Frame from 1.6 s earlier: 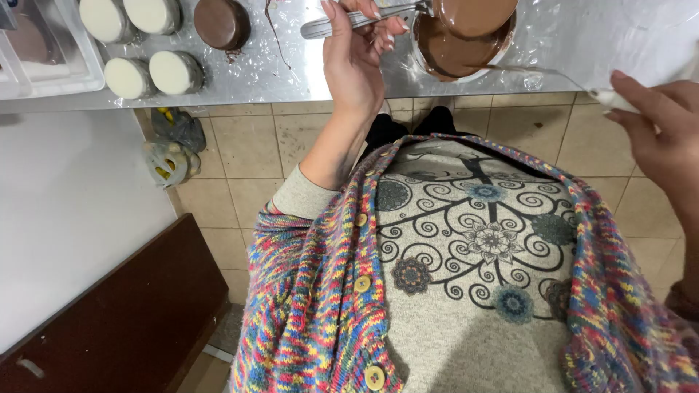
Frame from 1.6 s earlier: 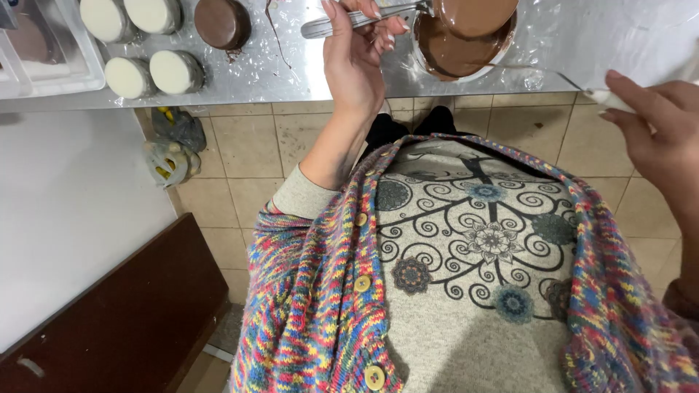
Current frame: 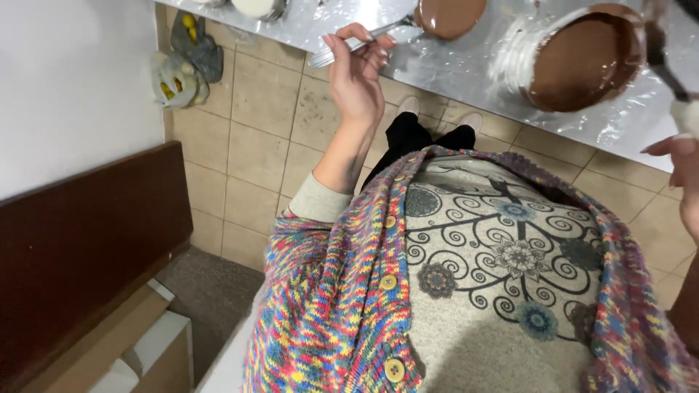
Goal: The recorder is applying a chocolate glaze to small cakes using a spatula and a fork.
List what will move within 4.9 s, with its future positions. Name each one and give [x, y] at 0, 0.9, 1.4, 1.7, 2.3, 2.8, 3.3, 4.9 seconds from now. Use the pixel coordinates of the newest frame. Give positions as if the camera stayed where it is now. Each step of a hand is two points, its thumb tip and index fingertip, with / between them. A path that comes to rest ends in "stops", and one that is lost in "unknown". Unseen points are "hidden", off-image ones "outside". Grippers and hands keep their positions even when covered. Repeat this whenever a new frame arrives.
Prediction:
metal fork: [388, 27] [398, 19] [403, 20] [400, 24] [392, 56] [415, 75] outside outside
white-handled offset spatula: [668, 79] [475, 71] [484, 68] [483, 63] [483, 76] [556, 108] outside outside
round chocolate-glazed cake: [450, 13] [433, 3] [429, 5] outside outside outside stops
left hand: [323, 40]/[360, 36] [366, 32]/[395, 23] [372, 34]/[400, 27] [371, 39]/[395, 28] [360, 71]/[385, 63] [370, 88]/[396, 84] [441, 3]/[481, 1] outside
right hand: [680, 161]/[659, 161] [506, 106]/[514, 74] [510, 97]/[518, 65] [509, 95]/[518, 64] [512, 106]/[519, 75] [593, 152]/[617, 126] outside outside

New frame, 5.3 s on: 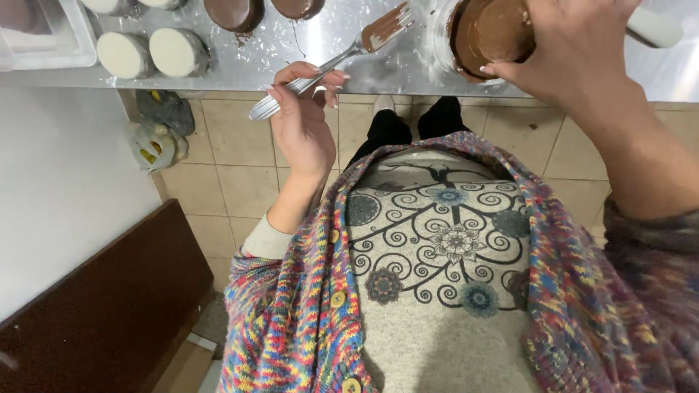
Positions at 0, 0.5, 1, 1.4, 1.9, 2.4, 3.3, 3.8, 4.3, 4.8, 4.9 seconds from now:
metal fork: [336, 60] [340, 63] [343, 72] [336, 67] [336, 67] [368, 53] [375, 49] [370, 45] [355, 75] [347, 78] [344, 80]
white-handled offset spatula: [631, 19] [631, 19] [541, 24] [520, 12] outside outside [482, 44] [475, 50] [443, 64] [418, 71] [418, 71]
round chocolate-glazed cake: [505, 29] [376, 74] stops
left hand: [268, 89]/[309, 73] [273, 93]/[312, 76] [300, 81]/[335, 72] [307, 67]/[336, 61] [311, 60]/[342, 60] [384, 48]/[384, 37] [395, 45]/[385, 35] [385, 35]/[390, 48] [377, 66]/[371, 57] [370, 69]/[368, 58] [368, 70]/[367, 57]
right hand: [505, 72]/[530, 8] [574, 70]/[595, 23] [601, 70]/[620, 44] [572, 59]/[600, 40] outside unknown

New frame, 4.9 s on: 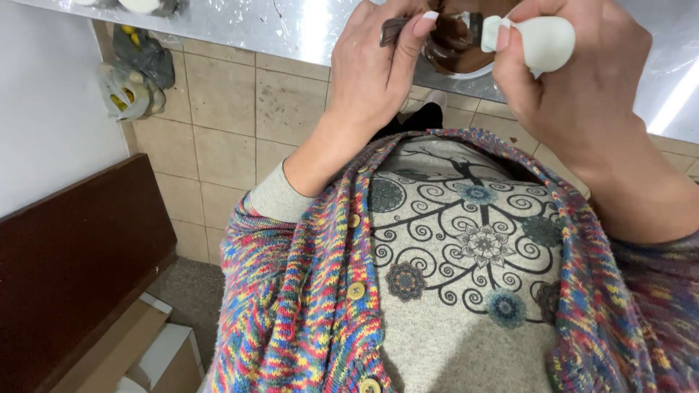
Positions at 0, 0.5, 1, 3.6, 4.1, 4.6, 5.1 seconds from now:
metal fork: [395, 28] [398, 30] [434, 10] [407, 8] [411, 6] [410, 3] outside
white-handled offset spatula: [484, 31] [503, 34] [534, 24] [589, 27] [627, 35] [613, 48] [557, 76]
round chocolate-glazed cake: [454, 27] [454, 27] [471, 21] [491, 13] [492, 6] stops
left hand: [429, 19]/[425, 6] [427, 20]/[425, 6] [459, 9]/outside outside/[382, 3] outside outside outside
right hand: [526, 44]/[533, 40] [548, 57]/[560, 42] [576, 62]/[597, 44] outside/[694, 60] outside/[693, 74] outside [607, 143]/[609, 124]

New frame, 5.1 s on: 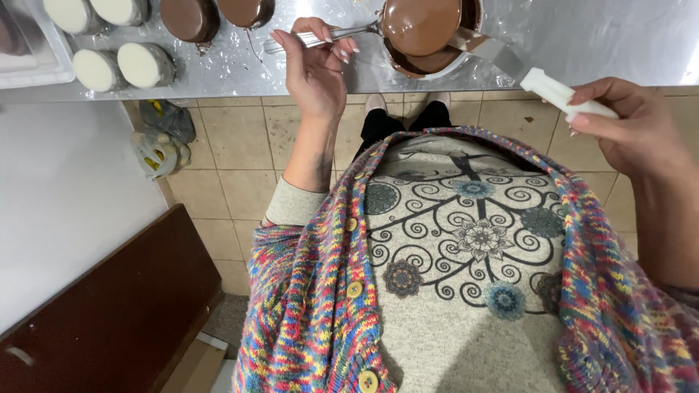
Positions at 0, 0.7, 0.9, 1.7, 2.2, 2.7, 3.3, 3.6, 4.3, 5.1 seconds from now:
white-handled offset spatula: [518, 69] [519, 47] [522, 46] [606, 51] [582, 63] [558, 70] hidden hidden [530, 45] [502, 77]
round chocolate-glazed cake: [422, 22] [425, 25] [424, 24] [432, 23] [438, 21] stops
left hand: [270, 37]/[320, 37] [273, 34]/[321, 34] [274, 34]/[321, 33] [282, 38]/[328, 38] [292, 43]/[341, 42] [289, 45]/[336, 41] [285, 43]/[335, 39] [289, 43]/[336, 38] [298, 44]/[346, 40] [296, 43]/[341, 38]
right hand: [580, 123]/[579, 104] [554, 76]/[575, 57] [556, 77]/[563, 53] [615, 113]/[634, 83] [597, 123]/[627, 77] [592, 107]/[586, 84] unknown

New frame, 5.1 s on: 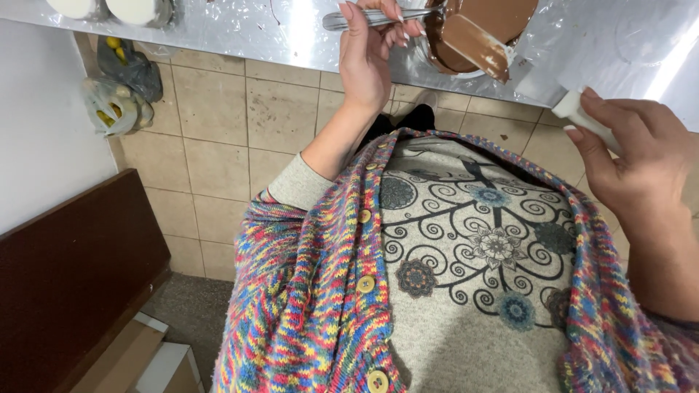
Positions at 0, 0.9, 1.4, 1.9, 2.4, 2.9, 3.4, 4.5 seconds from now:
metal fork: [411, 14] [401, 13] [404, 13] [403, 18] [409, 21] [403, 19] [390, 15] [402, 4]
white-handled offset spatula: [542, 87] [554, 63] [576, 58] [600, 54] [568, 55] [538, 86] [543, 82] [590, 87]
right hand: [576, 130]/[592, 107] [591, 95]/[598, 75] unknown

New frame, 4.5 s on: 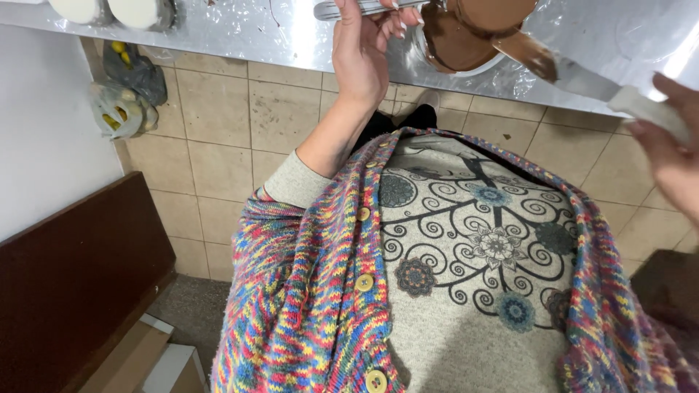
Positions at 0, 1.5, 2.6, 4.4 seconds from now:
white-handled offset spatula: [592, 84] [565, 55] [547, 72] [594, 89]
left hand: outside/[388, 10] [335, 2]/[382, 7] outside/[400, 2] [330, 3]/[383, 12]
right hand: [629, 123]/[654, 81] [596, 98]/[610, 71] [589, 109]/[596, 78] [652, 113]/[646, 105]

